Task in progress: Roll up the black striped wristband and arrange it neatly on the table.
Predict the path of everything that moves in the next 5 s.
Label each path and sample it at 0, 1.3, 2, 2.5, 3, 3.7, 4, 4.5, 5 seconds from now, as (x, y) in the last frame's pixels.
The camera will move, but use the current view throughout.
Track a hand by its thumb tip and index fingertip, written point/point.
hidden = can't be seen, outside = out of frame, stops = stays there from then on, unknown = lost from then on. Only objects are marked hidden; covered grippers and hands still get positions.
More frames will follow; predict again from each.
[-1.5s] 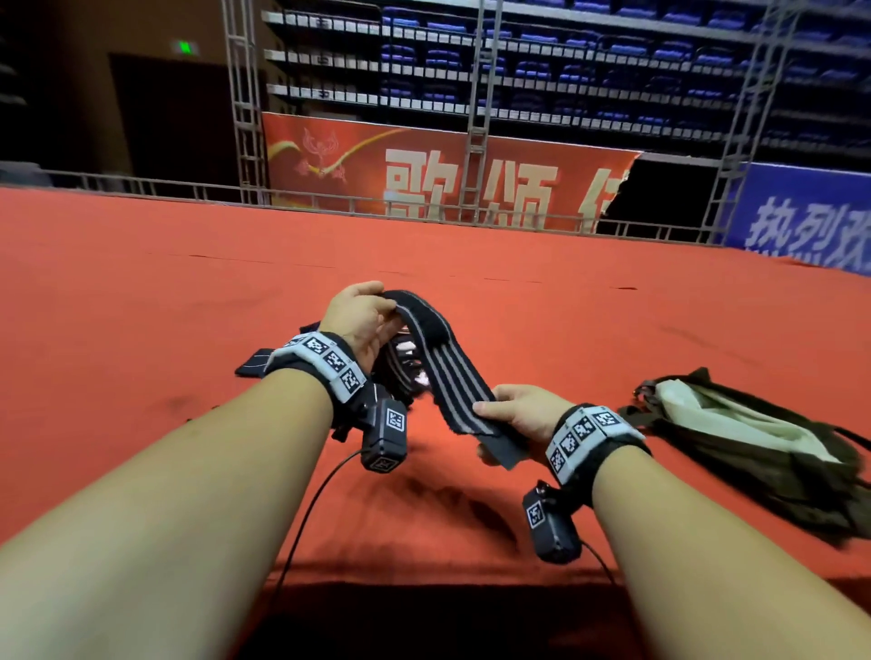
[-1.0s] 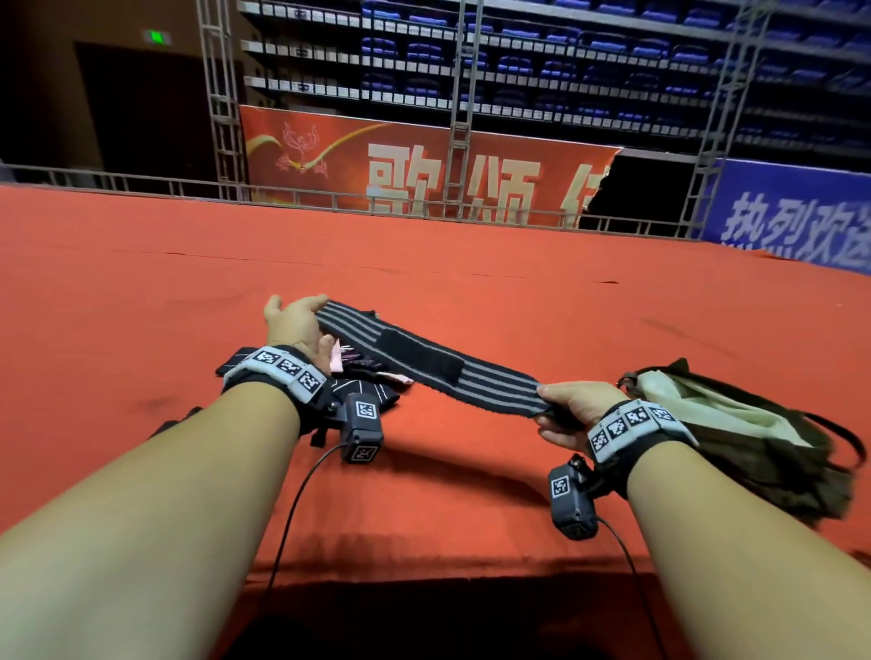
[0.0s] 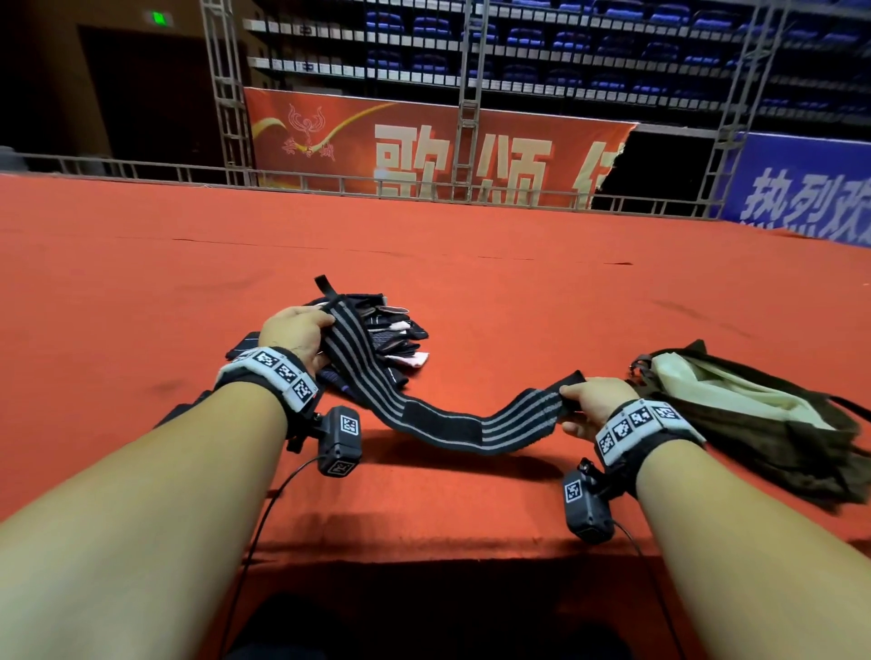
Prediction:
black wristband with grey stripes: (438, 425) (435, 425) (426, 418) (451, 450) (514, 456) (516, 456) (511, 454) (487, 453) (467, 470)
left hand: (331, 319)/(331, 309) (310, 316)/(304, 308) (305, 330)/(299, 325) (452, 373)/(443, 368) (533, 407)/(523, 426) (497, 466)/(491, 445) (497, 467)/(482, 432) (483, 445)/(468, 429) (414, 475)/(457, 446)
right hand: (558, 392)/(558, 397) (552, 376)/(551, 379) (568, 392)/(580, 387) (568, 448)/(571, 445) (571, 443)/(579, 443) (570, 447)/(572, 444) (563, 436)/(569, 441) (542, 432)/(555, 424) (510, 412)/(508, 396)

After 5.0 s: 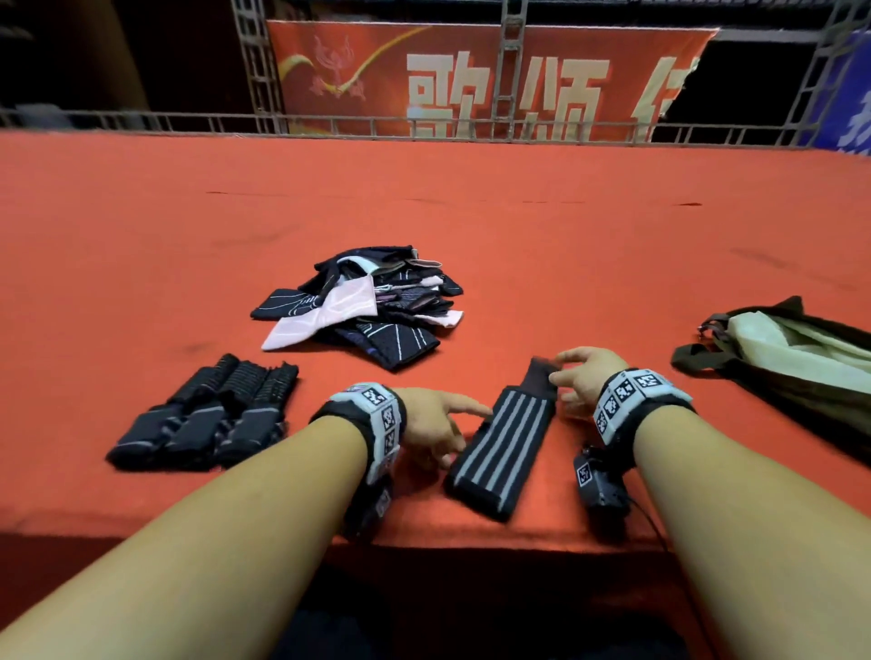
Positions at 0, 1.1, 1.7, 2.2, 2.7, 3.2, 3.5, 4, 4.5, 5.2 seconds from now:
black wristband with grey stripes: (504, 444) (521, 407) (523, 416) (527, 419) (543, 435) (544, 431) (539, 429) (526, 394) (528, 400) (532, 403)
left hand: (444, 453)/(493, 421) (509, 394)/(494, 410) (520, 392)/(496, 393) (529, 401)/(513, 384) (538, 431)/(527, 409) (544, 409)/(556, 412) (539, 411)/(552, 408) (522, 397)/(526, 384) (528, 411)/(538, 391) (532, 402)/(540, 392)
right hand: (555, 383)/(553, 364) (555, 437)/(537, 406) (539, 404)/(553, 399) (537, 403)/(546, 394) (554, 399)/(556, 390) (579, 390)/(561, 394) (571, 392)/(564, 380) (539, 418)/(538, 400) (541, 391)/(548, 420) (556, 374)/(549, 397)

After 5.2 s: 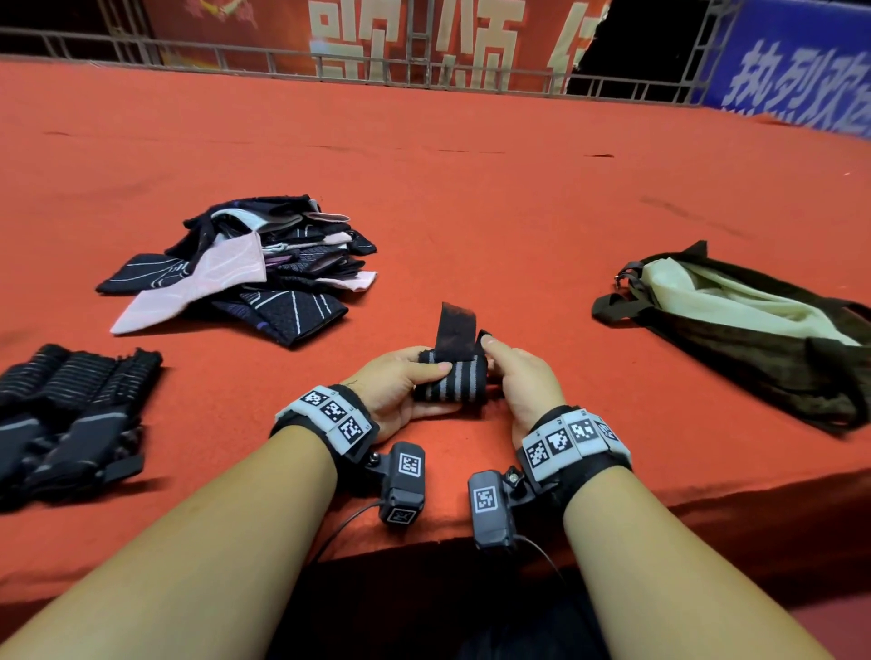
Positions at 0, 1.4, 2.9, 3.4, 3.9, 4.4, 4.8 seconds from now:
black wristband with grey stripes: (453, 372) (469, 388) (442, 379) (461, 381) (379, 376) (236, 395) (198, 387)
left hand: (453, 371)/(462, 359) (469, 379)/(475, 378) (442, 364)/(463, 370) (468, 391)/(469, 370) (377, 391)/(368, 369) (233, 397)/(241, 399) (51, 366)/(37, 376)
right hand: (478, 337)/(472, 363) (479, 360)/(466, 351) (450, 379)/(432, 363) (484, 361)/(466, 352) (397, 357)/(395, 373) (230, 389)/(247, 402) (194, 385)/(222, 387)

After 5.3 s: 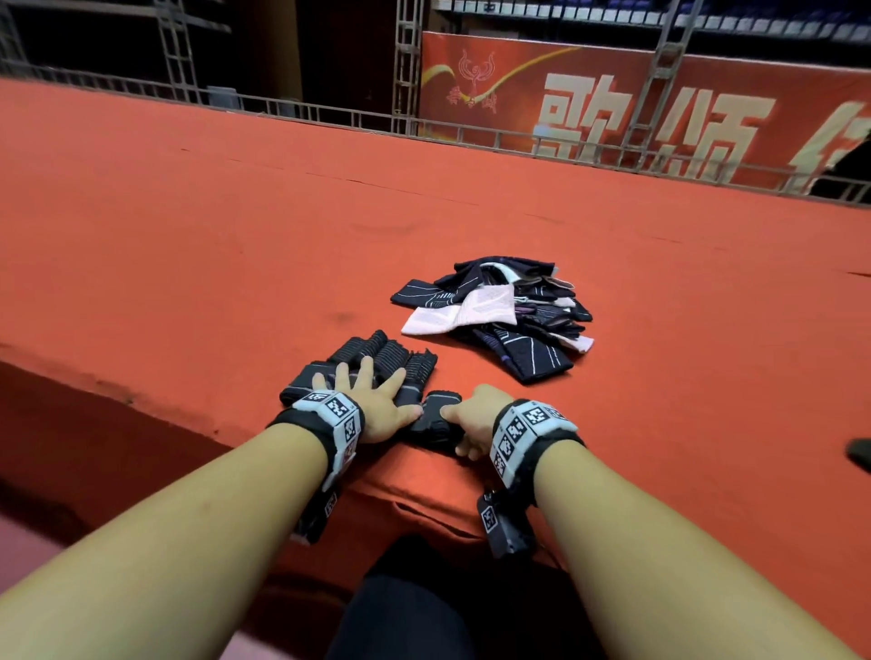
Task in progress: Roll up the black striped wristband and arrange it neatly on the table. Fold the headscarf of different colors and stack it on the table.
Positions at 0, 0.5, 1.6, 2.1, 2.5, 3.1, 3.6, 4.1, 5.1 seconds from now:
black headscarf with white lines: (528, 355) (528, 355) (535, 353) (555, 358) (601, 333) (688, 370) (676, 440) (685, 431) (661, 434)
left hand: (420, 407)/(399, 369) (416, 382)/(392, 351) (536, 359)/(509, 354) (551, 338)/(549, 344) (596, 311)/(599, 305) (667, 258)/(671, 297) (640, 412)/(651, 397) (621, 431)/(637, 412) (639, 440)/(596, 435)
right hand: (444, 411)/(457, 429) (438, 397)/(457, 420) (605, 421)/(614, 406) (606, 422)/(615, 404) (611, 439)/(618, 414) (713, 346)/(695, 345) (696, 411)/(684, 404) (713, 455)/(685, 432) (683, 444)/(692, 459)

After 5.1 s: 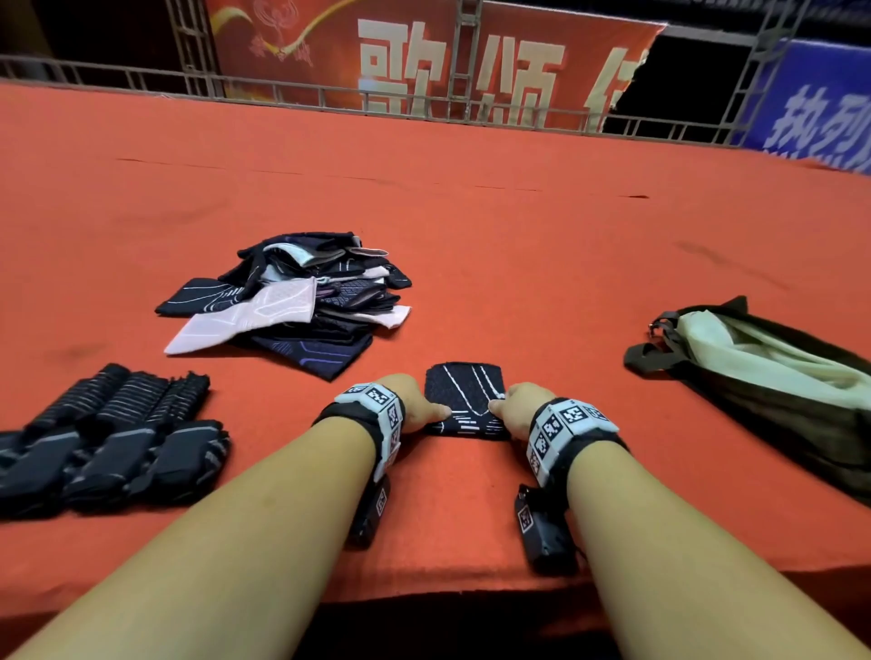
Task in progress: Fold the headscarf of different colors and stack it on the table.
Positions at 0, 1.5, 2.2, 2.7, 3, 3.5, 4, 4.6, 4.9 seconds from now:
pink headscarf: (246, 314) (246, 314) (246, 314) (249, 298) (278, 252) (394, 303) (403, 398) (383, 459) (381, 460)
left hand: (450, 408)/(410, 415) (469, 409)/(453, 377) (271, 372)/(264, 353) (267, 335)/(261, 329) (247, 259)/(270, 242) (343, 286)/(388, 260) (339, 379)/(365, 348) (311, 470)/(357, 448) (322, 474)/(357, 448)
right hand: (491, 400)/(504, 409) (485, 416)/(489, 378) (364, 377)/(364, 354) (361, 389)/(367, 372) (370, 369)/(369, 343) (440, 316)/(440, 333) (456, 400)/(459, 401) (468, 443)/(450, 404) (461, 448)/(437, 424)

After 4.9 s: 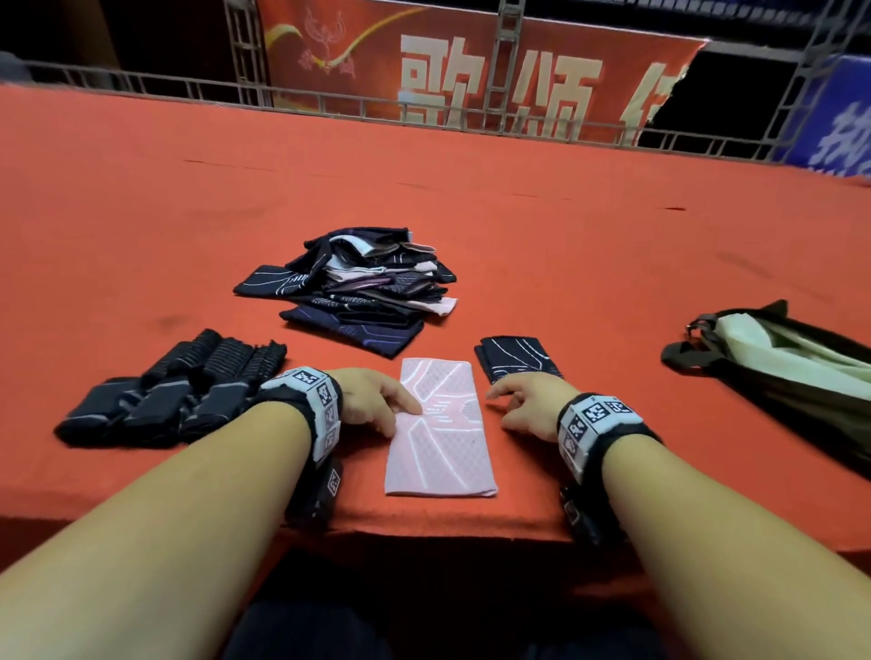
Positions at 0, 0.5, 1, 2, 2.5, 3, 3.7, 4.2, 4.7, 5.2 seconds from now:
pink headscarf: (440, 425) (434, 392) (436, 375) (450, 387) (432, 382) (439, 378) (435, 347) (526, 320) (526, 354) (513, 354)
left hand: (386, 435)/(416, 415) (395, 409)/(401, 417) (415, 380)/(394, 405) (445, 396)/(423, 356) (436, 395)/(424, 363) (439, 405)/(424, 363) (426, 322)/(428, 372) (510, 326)/(517, 320) (501, 342)/(484, 323) (512, 380)/(499, 348)
right hand: (510, 422)/(487, 399) (470, 414)/(473, 423) (458, 395)/(481, 413) (460, 406)/(489, 408) (433, 400)/(437, 369) (408, 441)/(437, 370) (445, 356)/(448, 368) (548, 337)/(542, 336) (555, 345)/(551, 331) (509, 367)/(516, 347)

